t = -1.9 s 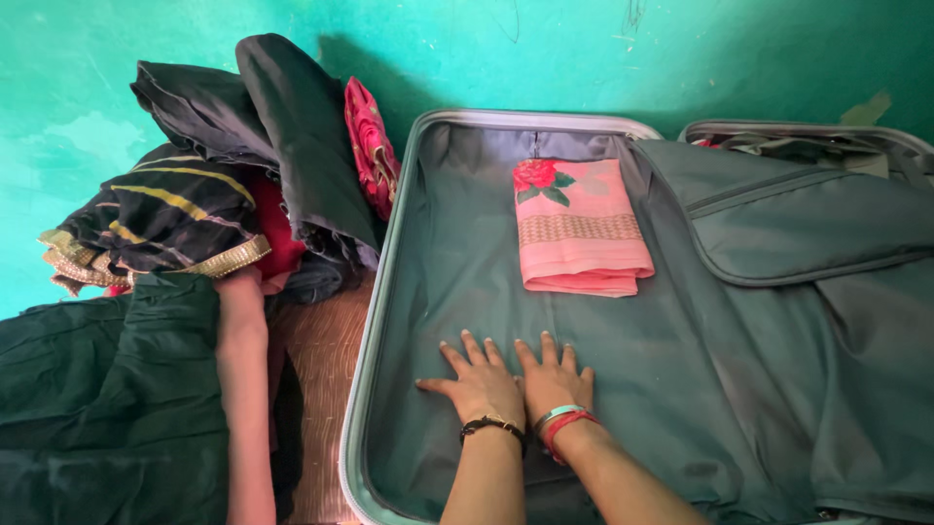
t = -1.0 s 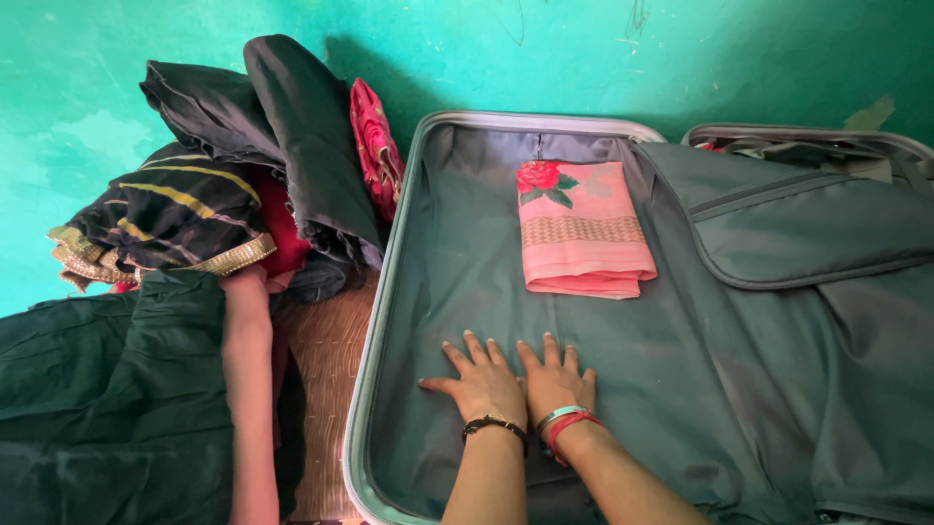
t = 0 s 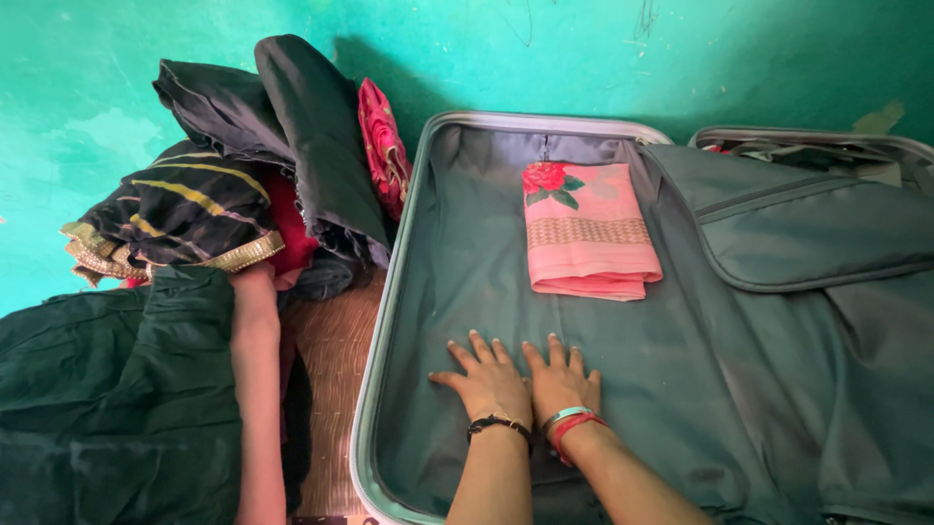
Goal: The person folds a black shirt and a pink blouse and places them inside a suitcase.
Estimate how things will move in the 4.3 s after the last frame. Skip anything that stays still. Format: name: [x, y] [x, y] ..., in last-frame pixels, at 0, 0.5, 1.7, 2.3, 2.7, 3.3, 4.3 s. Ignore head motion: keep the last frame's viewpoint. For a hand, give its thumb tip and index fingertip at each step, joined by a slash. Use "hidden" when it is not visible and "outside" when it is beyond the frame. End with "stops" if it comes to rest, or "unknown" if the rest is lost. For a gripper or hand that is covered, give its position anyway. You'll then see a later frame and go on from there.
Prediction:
black shirt: [124, 398] [124, 398] [81, 403] [399, 123] [507, 215] [498, 357] [520, 358]
left hand: [523, 380]/[493, 339] [512, 365]/[493, 353] [128, 286]/[111, 281] outside [401, 169]/[375, 198] [469, 314]/[481, 333] [531, 340]/[483, 339]
right hand: [528, 382]/[527, 343] [534, 359]/[523, 338] [235, 287]/[230, 307] [367, 144]/[329, 162] [559, 151]/[526, 155] [485, 320]/[500, 306] [549, 337]/[546, 346]

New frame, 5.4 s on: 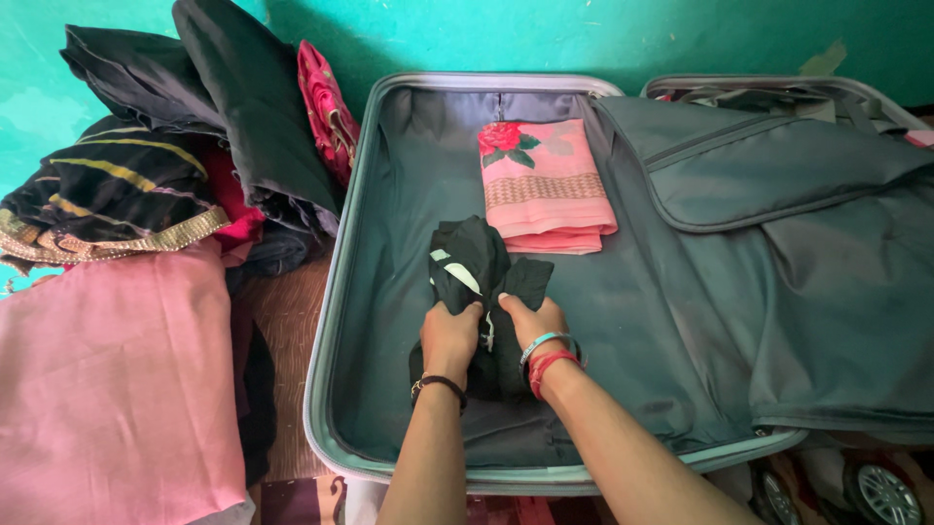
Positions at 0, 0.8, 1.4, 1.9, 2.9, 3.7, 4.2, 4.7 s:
black shirt: [489, 309] [490, 306] [492, 292] [526, 269] [522, 282] [519, 274] [509, 272] [527, 240]
left hand: [477, 302]/[461, 307] [432, 276]/[395, 262] [497, 237]/[478, 172] [510, 157]/[525, 110] [533, 150]/[524, 130] [559, 117]/[554, 106] [513, 84]/[509, 43] [554, 22]/[560, 8]
right hand: [505, 296]/[521, 305] [539, 271]/[533, 287] [541, 223]/[520, 212] [539, 158]/[552, 155] [581, 173]/[566, 159] [566, 127]/[562, 114] [542, 110]/[534, 92] [565, 6]/outside

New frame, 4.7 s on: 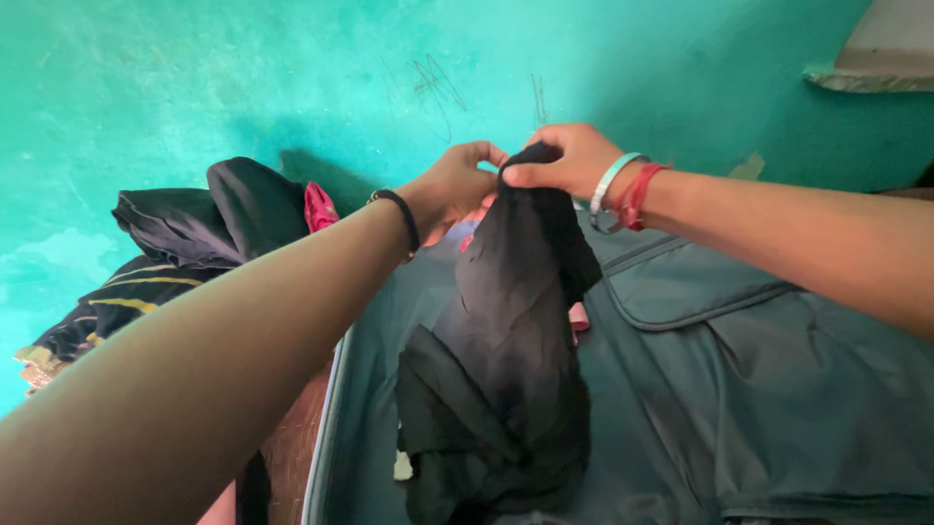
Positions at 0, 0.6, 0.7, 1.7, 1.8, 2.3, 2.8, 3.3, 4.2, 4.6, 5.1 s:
black shirt: [504, 350] [521, 324] [527, 324] [487, 313] [488, 315] [497, 316] [501, 237] [516, 259] [528, 264] [545, 227] [532, 173]
left hand: [504, 185]/[508, 175] [546, 210]/[531, 220] [534, 247]/[507, 235] [518, 170]/[512, 182] [519, 173]/[516, 183] [521, 254]/[505, 245] [458, 181]/[432, 173] [485, 150]/[477, 168] [529, 211]/[482, 224] [466, 275]/[450, 270] [425, 111]/[424, 122]
right hand: [511, 176]/[519, 161] [552, 105]/[562, 117] [564, 83]/[581, 100] [518, 186]/[504, 162] [516, 203]/[505, 174] [532, 188]/[535, 172] [586, 104]/[611, 118] [567, 151]/[581, 146] [549, 139]/[554, 143] [638, 46]/[650, 54] [644, 57]/[653, 55]

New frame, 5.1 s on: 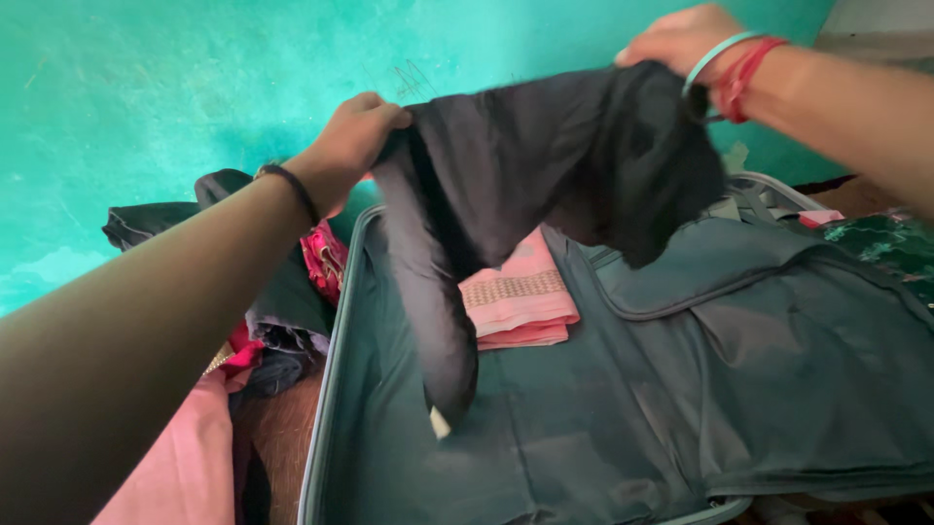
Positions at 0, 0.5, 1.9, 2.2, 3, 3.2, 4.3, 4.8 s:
black shirt: [518, 175] [518, 281] [543, 225] [538, 220] [531, 227] [517, 246] [510, 252] [520, 258]
left hand: [410, 119]/[410, 129] [502, 136]/[493, 155] [510, 210]/[499, 204] [512, 262]/[496, 238] [525, 157]/[490, 162] [498, 162]/[469, 136] [441, 232]/[441, 204] [437, 297]/[427, 272]
right hand: [624, 58]/[633, 56] [502, 173]/[492, 156] [527, 103]/[532, 114] [528, 92]/[536, 108] [511, 124]/[530, 125] [501, 160]/[516, 151] [511, 167]/[535, 158] [517, 174]/[539, 163]

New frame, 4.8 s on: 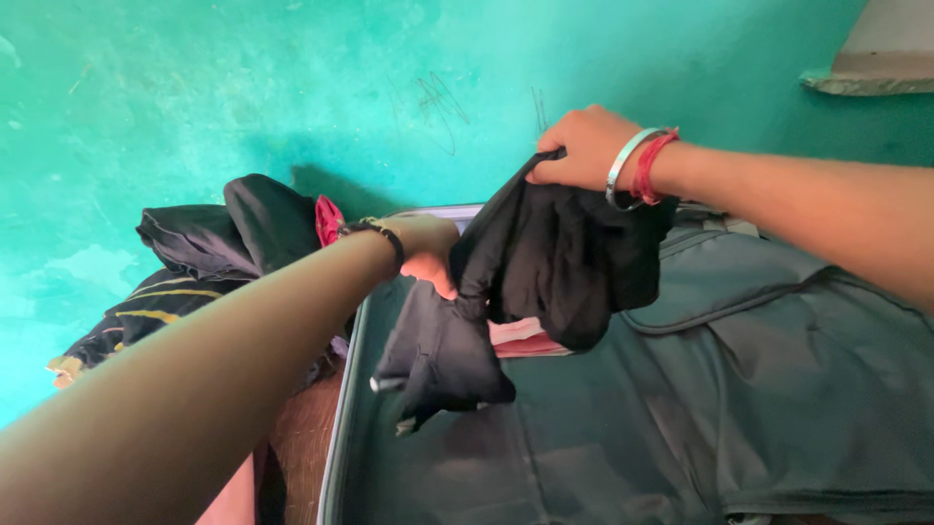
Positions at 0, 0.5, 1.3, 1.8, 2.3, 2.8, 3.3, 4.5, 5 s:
black shirt: [533, 262] [540, 258] [541, 260] [565, 248] [559, 248] [556, 256] [560, 262] [572, 254] [559, 258]
left hand: [450, 300]/[440, 275] [446, 308]/[439, 295] [398, 241]/[393, 218] [409, 224]/[418, 208] [424, 230]/[459, 208] [422, 241]/[440, 232] [435, 288]/[439, 283] [502, 287]/[473, 279] [535, 199]/[510, 203]
right hand: [532, 179]/[553, 168] [551, 171]/[564, 161] [575, 207]/[615, 192] [575, 202]/[612, 185] [585, 192]/[619, 179] [585, 189]/[615, 179] [569, 177]/[597, 164] [555, 161]/[591, 153] [526, 165]/[561, 161]

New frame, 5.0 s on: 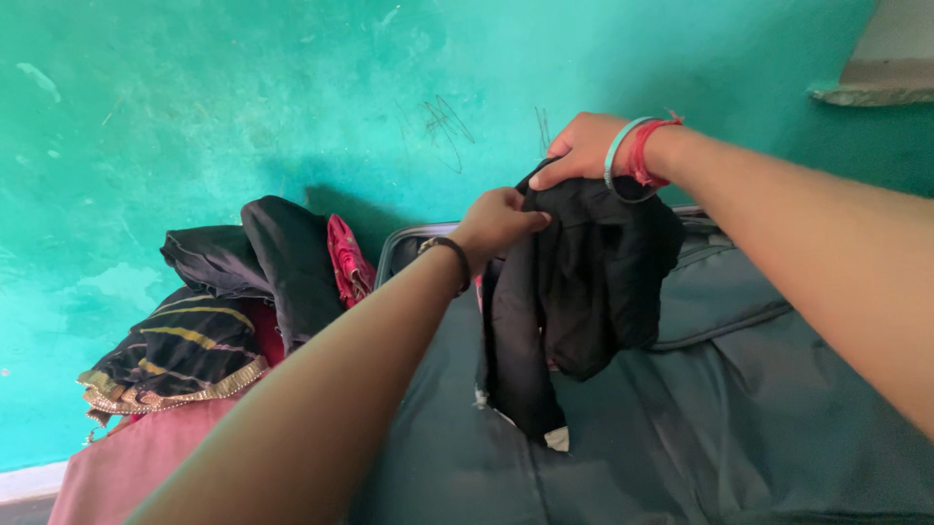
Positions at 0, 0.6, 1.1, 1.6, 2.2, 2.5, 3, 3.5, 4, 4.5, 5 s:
black shirt: [572, 277] [550, 266] [550, 251] [546, 256] [550, 242] [544, 236] [542, 206] [563, 234] [556, 240] [544, 322] [528, 312]
left hand: [547, 219]/[523, 223] [500, 167]/[509, 169] [520, 210]/[512, 207] [503, 204]/[496, 213] [499, 274]/[484, 270] [480, 256]/[464, 258] [450, 167]/[439, 167] [478, 248]/[463, 224] [464, 184]/[452, 191] [485, 173]/[472, 182] [516, 151]/[508, 172]
right hand: [537, 187]/[572, 182] [526, 182]/[562, 180] [523, 168]/[542, 155] [529, 164]/[546, 149] [524, 142]/[548, 135] [525, 134]/[549, 123] [574, 155]/[604, 144] [588, 152]/[612, 139] [586, 180]/[632, 164] [546, 176]/[538, 155] [506, 183]/[499, 181]

